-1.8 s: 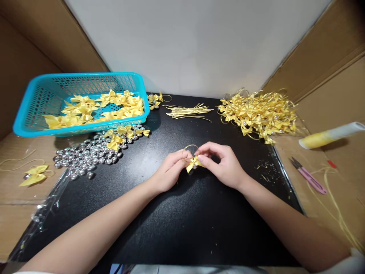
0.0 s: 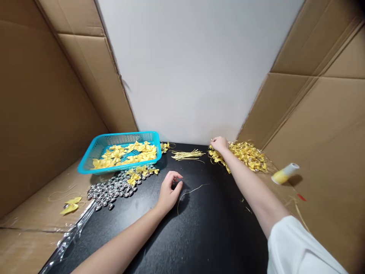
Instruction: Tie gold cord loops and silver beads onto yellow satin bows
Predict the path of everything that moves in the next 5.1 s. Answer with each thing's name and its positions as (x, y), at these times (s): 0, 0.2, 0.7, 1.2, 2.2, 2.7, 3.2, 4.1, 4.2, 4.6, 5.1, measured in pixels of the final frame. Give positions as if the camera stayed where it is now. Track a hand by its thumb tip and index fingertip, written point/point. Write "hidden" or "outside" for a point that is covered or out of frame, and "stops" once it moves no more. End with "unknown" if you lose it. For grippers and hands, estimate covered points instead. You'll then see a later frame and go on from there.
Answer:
gold cord piece: (187, 193) (187, 193) (187, 193) (187, 193) (186, 196) (191, 212) (193, 206) (199, 200) stops
left hand: (180, 182)/(181, 180) (181, 184)/(183, 183) (150, 183)/(152, 182) (132, 182)/(128, 184) (189, 199)/(193, 191) (197, 191)/(190, 201) (198, 194)/(191, 205) (201, 201)/(204, 206) (202, 201)/(203, 207) (201, 198)/(199, 204) (199, 196)/(198, 192)
right hand: (211, 141)/(214, 139) (212, 145)/(214, 144) (210, 184)/(207, 185) (209, 194)/(206, 194) (188, 194)/(190, 199) (201, 194)/(199, 185) (203, 193)/(201, 197) (202, 197)/(200, 200) (202, 196)/(200, 198) (198, 199)/(202, 200) (198, 199)/(201, 203)

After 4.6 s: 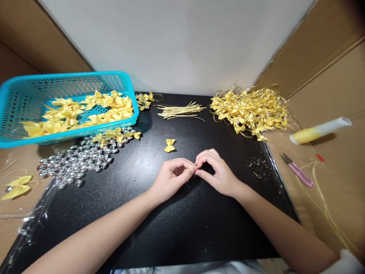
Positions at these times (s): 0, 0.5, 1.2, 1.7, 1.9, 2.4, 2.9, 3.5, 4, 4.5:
gold cord piece: (194, 169) (194, 167) (196, 167) (195, 166) (197, 166) (199, 164) (200, 163) (205, 167) (201, 159) (201, 164)
left hand: (198, 170)/(196, 176) (195, 167)/(194, 161) (196, 168)/(197, 169) (195, 168)/(197, 167) (194, 166)/(195, 167) (195, 167)/(196, 167) (194, 174)/(188, 179) (206, 172)/(206, 167) (198, 154)/(200, 156) (202, 166)/(204, 169)
right hand: (195, 170)/(199, 171) (194, 169)/(199, 173) (195, 167)/(200, 171) (198, 168)/(201, 172) (200, 165)/(202, 167) (206, 160)/(206, 158) (214, 156)/(210, 156) (212, 164)/(210, 167) (209, 165)/(207, 170) (209, 165)/(202, 170)

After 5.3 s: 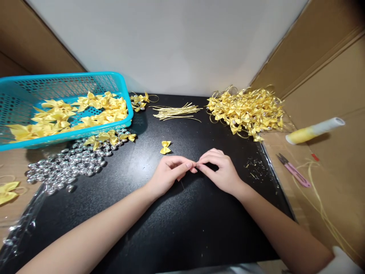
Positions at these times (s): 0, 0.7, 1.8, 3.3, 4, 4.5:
left hand: (193, 163)/(196, 167) (195, 166)/(198, 168) (196, 168)/(195, 173) (196, 168)/(194, 173) (194, 167)/(188, 168) (194, 168)/(196, 167)

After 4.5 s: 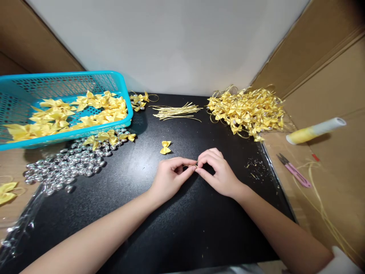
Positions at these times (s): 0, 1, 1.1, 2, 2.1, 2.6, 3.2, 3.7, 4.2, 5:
left hand: (195, 168)/(197, 167) (196, 165)/(194, 169) (196, 165)/(194, 169) (195, 167)/(195, 170) (196, 168)/(195, 172) (195, 165)/(193, 166) (199, 169)/(200, 168) (202, 166)/(199, 172) stops
right hand: (196, 168)/(200, 171) (197, 165)/(199, 167) (197, 165)/(199, 166) (200, 166)/(201, 169) (199, 166)/(201, 170) (200, 166)/(201, 170) (202, 164)/(203, 168) (203, 162)/(205, 166) (201, 168)/(200, 160) (202, 164)/(203, 168)

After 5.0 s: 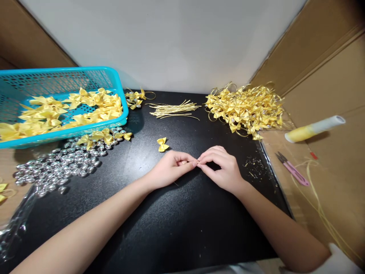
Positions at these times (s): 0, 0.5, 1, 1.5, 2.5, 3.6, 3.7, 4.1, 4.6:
left hand: (198, 165)/(198, 171) (198, 165)/(194, 171) (199, 166)/(196, 171) (198, 167)/(198, 172) (200, 168)/(196, 174) (199, 168)/(199, 170) (199, 169)/(201, 161) (196, 165)/(197, 163) (195, 166)/(199, 166)
right hand: (200, 163)/(201, 168) (203, 161)/(203, 164) (203, 162)/(203, 158) (202, 160)/(207, 155) (201, 161)/(208, 154) (203, 159)/(212, 151) (202, 161)/(211, 152) (201, 164)/(207, 160) (201, 164)/(205, 161)

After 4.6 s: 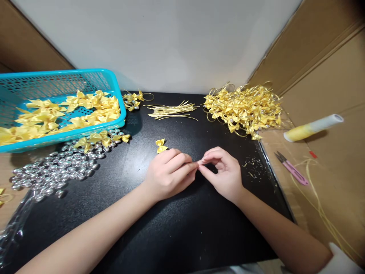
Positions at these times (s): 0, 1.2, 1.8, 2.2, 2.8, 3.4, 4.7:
left hand: (194, 167)/(197, 167) (192, 161)/(193, 166) (191, 156)/(193, 155) (201, 168)/(203, 158) (200, 161)/(195, 169) (201, 165)/(204, 161) (204, 170)/(202, 172)
right hand: (200, 165)/(204, 162) (199, 164)/(204, 160) (198, 164)/(206, 154) (202, 160)/(213, 150) (205, 155)/(218, 146) (201, 161)/(214, 148) (282, 163)/(285, 167)

